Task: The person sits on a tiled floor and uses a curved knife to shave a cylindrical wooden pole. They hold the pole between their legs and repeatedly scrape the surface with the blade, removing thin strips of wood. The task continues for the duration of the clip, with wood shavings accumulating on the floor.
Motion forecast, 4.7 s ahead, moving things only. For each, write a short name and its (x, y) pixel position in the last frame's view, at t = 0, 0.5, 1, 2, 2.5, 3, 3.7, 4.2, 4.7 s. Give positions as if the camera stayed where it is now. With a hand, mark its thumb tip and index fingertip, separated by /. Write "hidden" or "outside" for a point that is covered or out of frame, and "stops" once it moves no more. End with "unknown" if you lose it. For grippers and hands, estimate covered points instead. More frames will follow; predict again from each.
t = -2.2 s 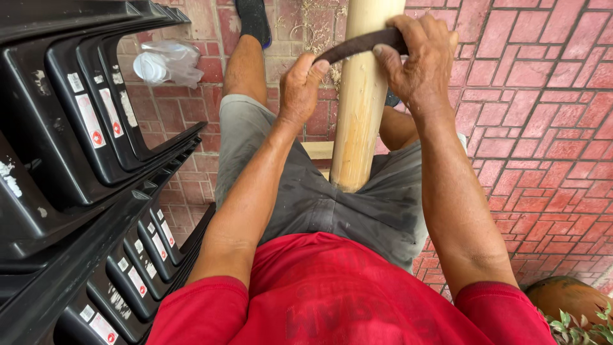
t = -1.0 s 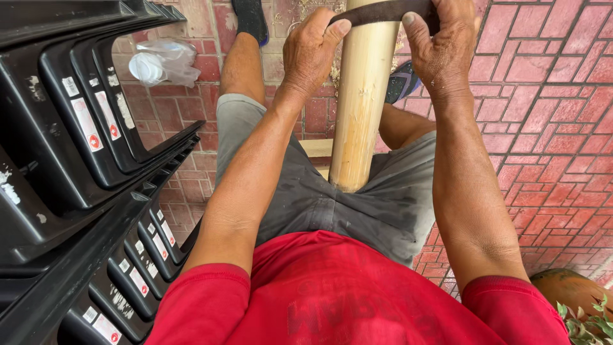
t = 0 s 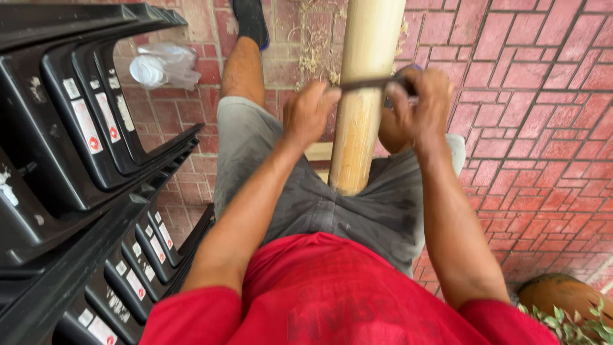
curved dark knife: (370, 83) (371, 68) (362, 112) (369, 82) (373, 53) (361, 126) (368, 83) (375, 50) (376, 30)
left hand: (338, 82)/(326, 88) (336, 78)/(325, 82) (334, 112)/(325, 110) (339, 97)/(327, 98) (339, 77)/(326, 81) (330, 139)/(320, 138) (337, 97)/(323, 100) (340, 69)/(325, 74) (339, 57)/(326, 64)
right hand: (391, 76)/(403, 66) (387, 76)/(401, 67) (382, 107)/(394, 100) (386, 86)/(399, 69) (388, 64)/(404, 45) (377, 128)/(390, 115) (385, 89)/(401, 70) (391, 58)/(407, 38) (394, 42)/(411, 20)

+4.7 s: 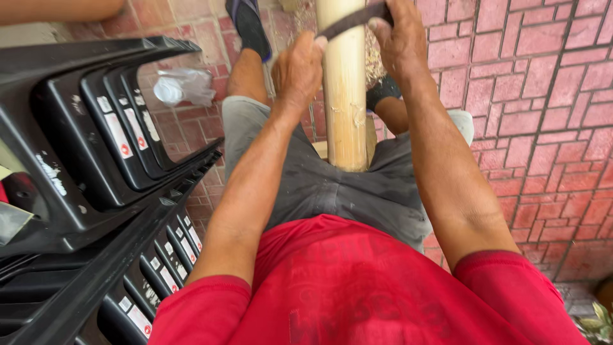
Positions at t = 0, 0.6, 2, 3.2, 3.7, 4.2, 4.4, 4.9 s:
curved dark knife: (352, 19) (351, 25) (356, 41) (353, 99) (355, 75) (355, 37) (347, 100) (348, 85)
left hand: (322, 48)/(312, 58) (322, 47)/(311, 57) (328, 63)/(318, 67) (325, 104)/(318, 108) (323, 84)/(318, 85) (321, 54)/(316, 62) (321, 103)/(315, 104) (318, 88)/(311, 93)
right hand: (372, 28)/(384, 5) (372, 34)/(385, 10) (371, 43)/(381, 28) (373, 96)/(383, 81) (376, 75)/(388, 58) (375, 38)/(390, 24) (369, 95)/(379, 81) (368, 83)/(380, 71)

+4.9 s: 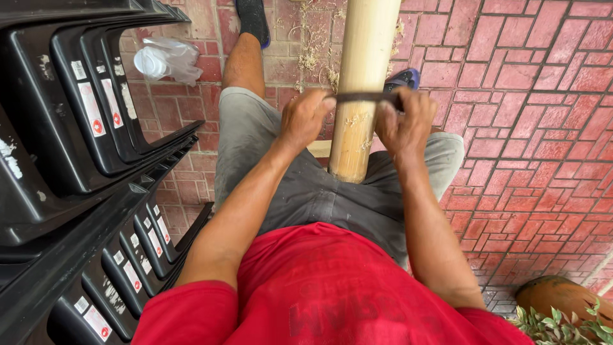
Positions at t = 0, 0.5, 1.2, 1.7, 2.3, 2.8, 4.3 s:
curved dark knife: (364, 97) (369, 52) (370, 57) (373, 36) (380, 29) (370, 71) (358, 107)
left hand: (333, 95)/(324, 98) (337, 58)/(330, 61) (338, 46)/(327, 58) (333, 55)/(327, 61) (343, 37)/(334, 37) (336, 70)/(326, 77) (330, 100)/(323, 106)
right hand: (385, 98)/(399, 89) (391, 60)/(408, 47) (393, 46)/(408, 28) (390, 56)/(406, 41) (397, 41)/(413, 27) (387, 72)/(401, 60) (380, 104)/(391, 91)

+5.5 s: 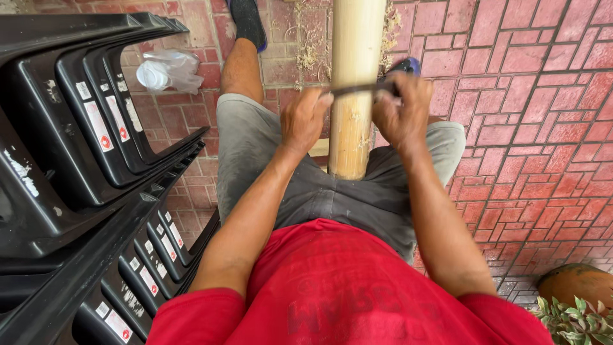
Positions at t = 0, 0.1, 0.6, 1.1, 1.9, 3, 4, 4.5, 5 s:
curved dark knife: (360, 88) (354, 104) (358, 73) (355, 105) (304, 124) (349, 107) (350, 85) (354, 74) (355, 75)
left hand: (328, 98)/(321, 100) (327, 108)/(318, 109) (323, 91)/(313, 98) (322, 117)/(316, 115) (316, 153)/(319, 133) (334, 102)/(320, 113) (325, 99)/(319, 104) (328, 89)/(318, 95) (331, 87)/(322, 91)
right hand: (377, 98)/(388, 85) (375, 105)/(386, 93) (369, 87)/(384, 72) (370, 118)/(380, 105) (318, 183)/(323, 167) (361, 97)/(372, 94) (374, 82)/(388, 75) (380, 72)/(393, 69) (381, 77)/(395, 76)

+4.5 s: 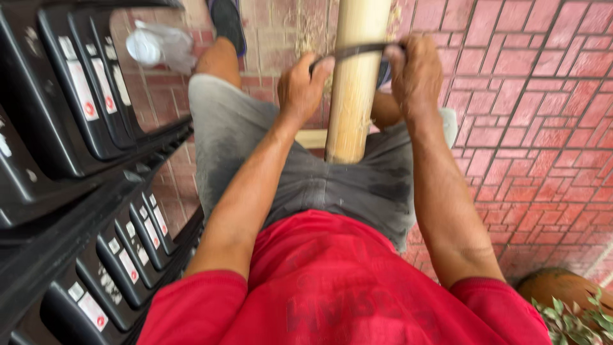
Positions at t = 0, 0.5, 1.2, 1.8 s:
curved dark knife: (358, 49) (359, 50) (358, 62) (356, 88)
left hand: (330, 63)/(318, 71) (333, 61)/(323, 66) (333, 74)/(322, 78) (333, 88)/(321, 91)
right hand: (386, 47)/(400, 45) (386, 53)/(401, 53) (385, 68)/(399, 66) (391, 86)/(399, 80)

